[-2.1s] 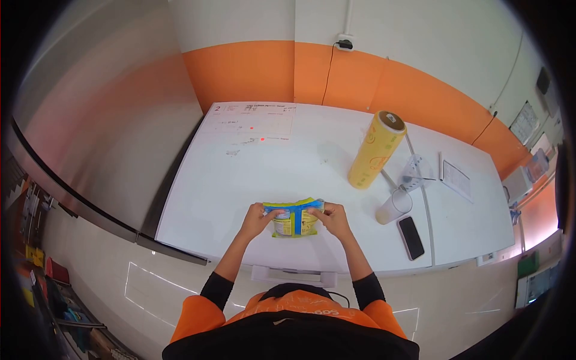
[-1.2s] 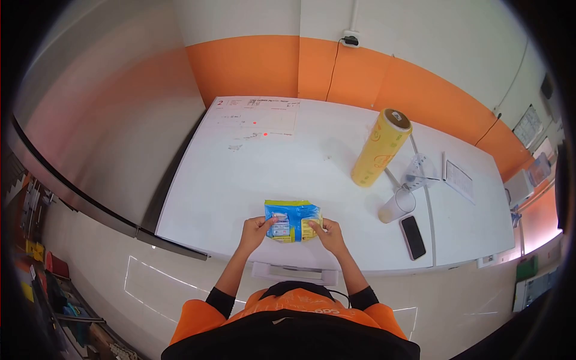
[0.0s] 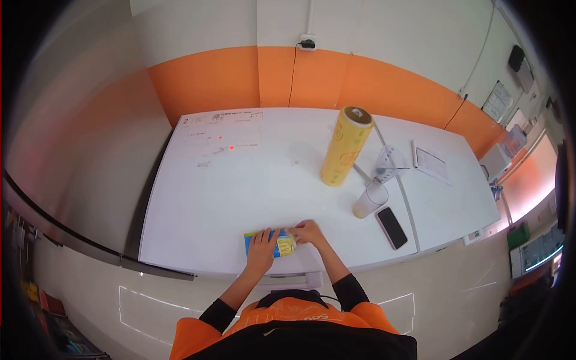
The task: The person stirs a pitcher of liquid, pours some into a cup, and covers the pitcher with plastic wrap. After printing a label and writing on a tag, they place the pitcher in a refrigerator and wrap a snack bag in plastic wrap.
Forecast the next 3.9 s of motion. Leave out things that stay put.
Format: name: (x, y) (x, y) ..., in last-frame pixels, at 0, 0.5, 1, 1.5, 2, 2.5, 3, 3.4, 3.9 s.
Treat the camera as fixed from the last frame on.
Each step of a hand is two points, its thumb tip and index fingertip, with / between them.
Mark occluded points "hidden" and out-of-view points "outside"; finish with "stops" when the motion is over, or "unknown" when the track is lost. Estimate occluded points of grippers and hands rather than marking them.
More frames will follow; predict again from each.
yellow and blue snack bag: (272, 243) (243, 222) (225, 209) (226, 207) (229, 209) (225, 207) (208, 201) stops
yellow plastic wrap roll: (346, 147) (340, 148) (283, 215) (276, 249) (271, 251) (266, 253) (215, 248) (200, 244) (226, 237)
left hand: (270, 252)/(277, 230) (249, 234)/(245, 211) (229, 221)/(225, 201) (233, 220)/(226, 200) (234, 221)/(228, 199) (225, 217)/(226, 196) (201, 214)/(212, 193) stops
right hand: (291, 226)/(297, 227) (327, 124)/(341, 126) (317, 193)/(321, 201) (319, 236)/(317, 244) (287, 239)/(298, 228) (285, 269)/(293, 240) (214, 267)/(232, 241) (202, 259)/(217, 242) (223, 233)/(242, 227)

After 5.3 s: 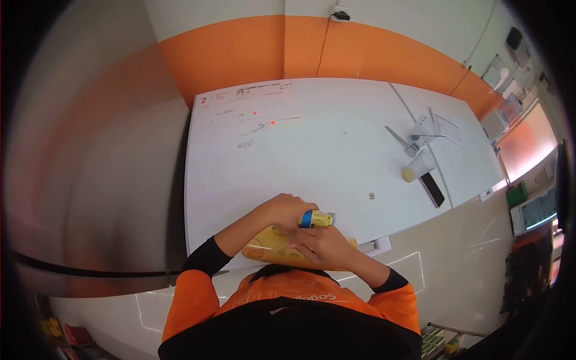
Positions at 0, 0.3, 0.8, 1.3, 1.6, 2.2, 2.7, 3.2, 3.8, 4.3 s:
yellow and blue snack bag: (309, 220) (303, 220) (300, 219) (297, 219) (294, 218) (292, 218) (291, 218) (289, 217) (287, 211) (288, 211)
yellow plastic wrap roll: (297, 249) (294, 248) (294, 249) (283, 252) (281, 254) (281, 253) (277, 253) (281, 251) (284, 253) (287, 254)
left hand: (296, 235)/(314, 214) (294, 232)/(309, 210) (291, 234)/(303, 209) (288, 235)/(300, 210) (286, 234)/(297, 208) (283, 235)/(295, 208) (282, 236)/(294, 208) (281, 234)/(293, 207) (279, 226)/(291, 200) (283, 225)/(294, 199)
right hand: (294, 249)/(296, 245) (299, 268)/(293, 264) (273, 264)/(262, 257) (252, 262)/(254, 258) (255, 270)/(251, 266) (261, 268)/(257, 264) (245, 270)/(240, 265) (243, 268)/(242, 260) (266, 259)/(264, 247) (288, 239)/(292, 232)

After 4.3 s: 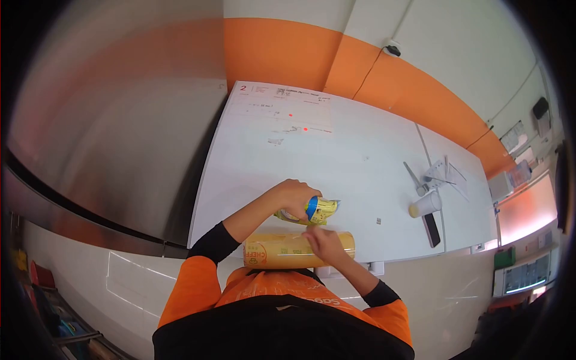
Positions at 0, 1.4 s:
yellow and blue snack bag: (311, 210) (323, 259)
yellow plastic wrap roll: (299, 250) (315, 250)
left hand: (303, 222)/(318, 200) (314, 274)/(326, 251)

